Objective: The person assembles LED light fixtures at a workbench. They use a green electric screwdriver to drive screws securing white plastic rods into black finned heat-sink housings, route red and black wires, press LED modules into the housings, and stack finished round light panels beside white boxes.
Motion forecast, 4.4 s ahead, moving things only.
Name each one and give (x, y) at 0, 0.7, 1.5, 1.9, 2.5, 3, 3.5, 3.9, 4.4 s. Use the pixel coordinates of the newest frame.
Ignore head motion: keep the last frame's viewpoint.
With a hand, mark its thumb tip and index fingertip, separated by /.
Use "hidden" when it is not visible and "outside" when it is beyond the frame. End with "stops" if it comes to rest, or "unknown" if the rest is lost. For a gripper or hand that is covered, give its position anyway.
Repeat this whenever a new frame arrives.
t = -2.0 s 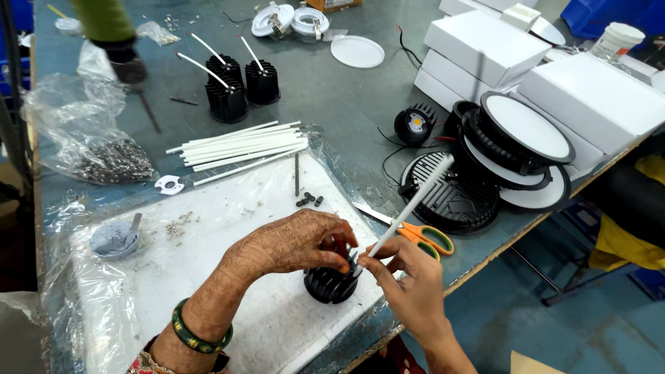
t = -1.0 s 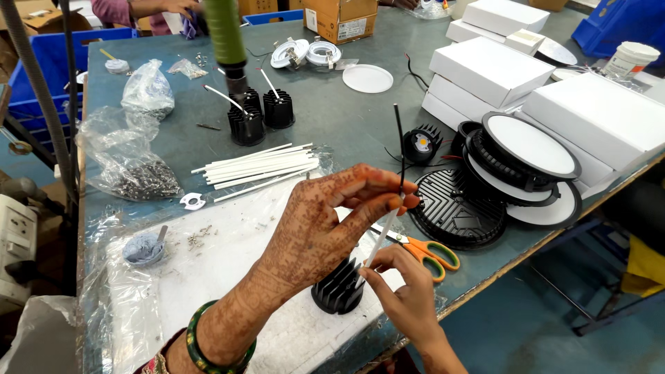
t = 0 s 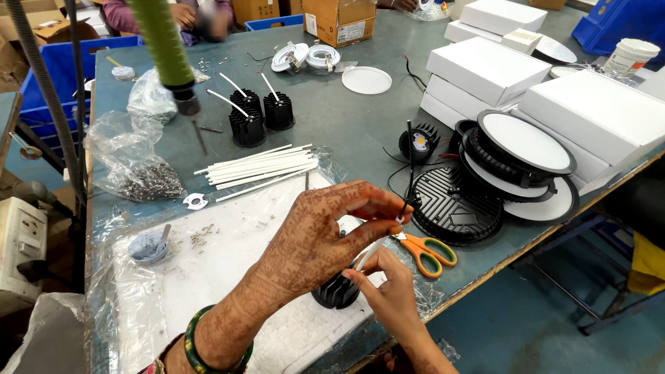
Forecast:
black finned heat-sink housing: (336, 287) (335, 286) (333, 287) (334, 277) (331, 262) (331, 277) (353, 230) (404, 221) (413, 234)
white wire sleeve: (375, 246) (365, 249) (358, 247) (338, 217) (320, 204) (329, 239) (361, 179) (365, 191) (366, 199)
left hand: (391, 234)/(399, 212) (379, 224)/(369, 212) (372, 214)/(362, 205) (323, 157)/(320, 153) (291, 158)/(295, 161) (316, 186)/(317, 186) (299, 164)/(288, 149) (375, 220)/(385, 201) (360, 201)/(363, 190)
right hand: (346, 273)/(364, 274) (350, 281)/(355, 273) (342, 281)/(361, 281) (347, 277)/(365, 259) (343, 285)/(340, 244) (335, 312)/(338, 274) (368, 252)/(379, 217) (438, 219)/(407, 207) (423, 230)/(402, 219)

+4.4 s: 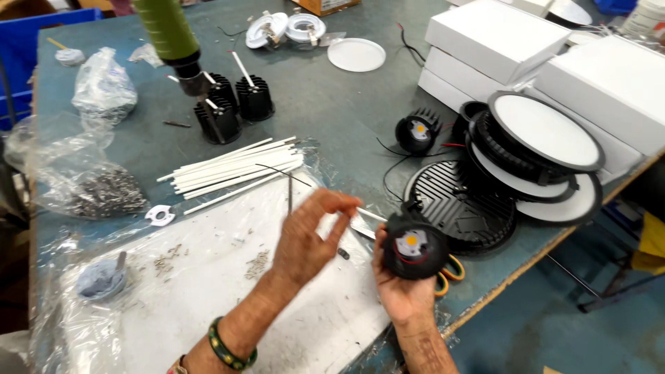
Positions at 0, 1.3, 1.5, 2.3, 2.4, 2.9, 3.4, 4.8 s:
black finned heat-sink housing: (414, 245) (413, 249) (412, 250) (409, 245) (407, 241) (401, 241) stops
white wire sleeve: (359, 210) (345, 212) (345, 212) (343, 214) (342, 213) (352, 203) (352, 205) (332, 204)
left hand: (350, 219)/(353, 206) (299, 194)/(296, 192) (296, 192)/(293, 191) (289, 210)/(285, 213) (295, 218)/(284, 216) (382, 275)/(398, 247) (383, 277)/(402, 254) (378, 249)/(391, 240)

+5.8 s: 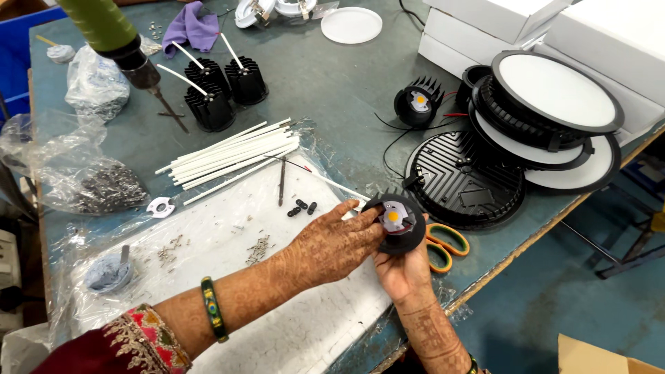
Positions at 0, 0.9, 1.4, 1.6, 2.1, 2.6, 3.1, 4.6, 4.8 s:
white wire sleeve: (340, 187) (341, 187) (341, 192) (339, 192) (327, 200) (330, 204) (326, 203) (322, 205) (320, 204)
left hand: (362, 252)/(372, 243) (361, 254)/(376, 238) (389, 260)/(396, 241) (390, 258)/(397, 238) (388, 247)/(406, 218) (378, 254)/(399, 232) (390, 250)/(400, 232) (264, 200)/(265, 203) (264, 200)/(258, 199)
right hand: (425, 218)/(395, 211) (425, 221)/(395, 215) (429, 219)/(389, 210) (429, 218)/(392, 209) (420, 214)/(391, 206) (422, 219)/(393, 210) (419, 219)/(391, 208) (417, 219)/(381, 210) (415, 219)/(380, 210)

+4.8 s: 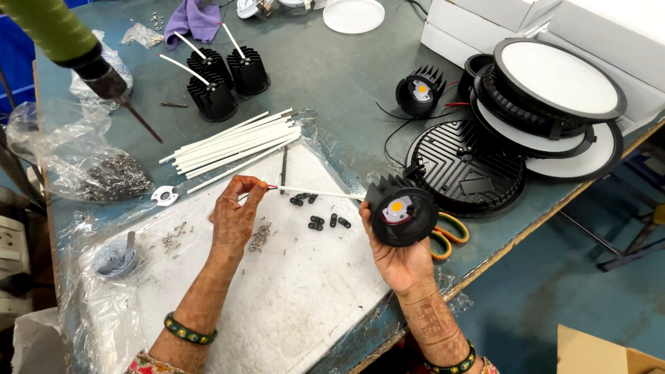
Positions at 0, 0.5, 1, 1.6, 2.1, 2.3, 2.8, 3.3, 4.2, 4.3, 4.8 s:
white wire sleeve: (321, 192) (331, 193) (331, 194) (334, 191) (335, 191) (333, 193) (327, 199) (326, 197) (322, 198) stops
left hand: (266, 188)/(261, 187) (387, 250)/(389, 218) (386, 247)/(392, 226) (389, 243)/(393, 220) (389, 240)/(403, 220) (391, 239)/(402, 218) (369, 240)/(378, 222) (390, 253)/(387, 229) (406, 220)/(408, 212) (405, 217)/(406, 211) (406, 209)/(405, 207)
right hand: (416, 206)/(381, 198) (417, 207)/(392, 199) (417, 212)/(392, 205) (420, 209)/(393, 202) (416, 210)/(391, 203) (416, 209)/(391, 201) (420, 210)/(395, 203) (417, 212)/(389, 204) (419, 206)/(391, 198) stops

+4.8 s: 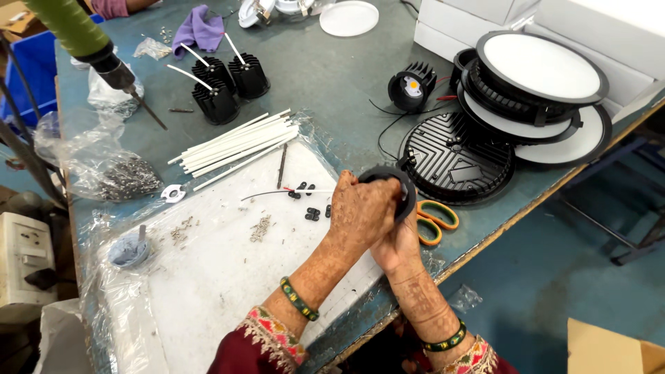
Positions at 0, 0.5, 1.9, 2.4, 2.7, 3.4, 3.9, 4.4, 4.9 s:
black finned heat-sink housing: (390, 192) (385, 195) (326, 250) (328, 251) (328, 252) (333, 244) (332, 248) (333, 241) (334, 238)
white wire sleeve: (313, 191) (309, 195) (311, 189) (333, 188) (332, 196) (345, 198) (341, 200) (336, 172) (336, 199)
left hand: (394, 196)/(393, 195) (383, 217)/(389, 208) (326, 215)/(338, 209) (334, 218)/(353, 206) (340, 235)/(346, 231) (335, 254)/(344, 241) (343, 260)/(331, 250) (345, 257)/(332, 200) (342, 237)/(332, 201)
right hand: (410, 193)/(385, 185) (405, 197)/(385, 190) (339, 267)/(331, 243) (341, 135)/(331, 129) (329, 134)/(328, 136) (347, 133)/(344, 133) (346, 132)/(345, 132) (330, 88)/(326, 96) (323, 147)/(322, 153)

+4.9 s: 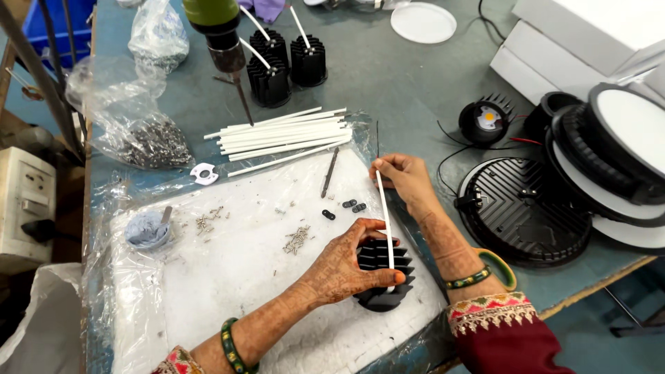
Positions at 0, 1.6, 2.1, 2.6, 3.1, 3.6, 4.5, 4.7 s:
left hand: (399, 281)/(384, 230) (396, 285)/(393, 243) (396, 276)/(389, 237) (388, 267)/(383, 231) (325, 214)/(324, 204) (321, 225)/(319, 224) (385, 306)/(384, 287) (382, 311)/(387, 290)
right hand: (377, 161)/(373, 167) outside/(450, 372) (383, 311)/(393, 266) (381, 310)/(390, 275) (383, 311)/(386, 276) (382, 312)/(387, 275) (383, 312)/(389, 269) (389, 311)/(392, 269)

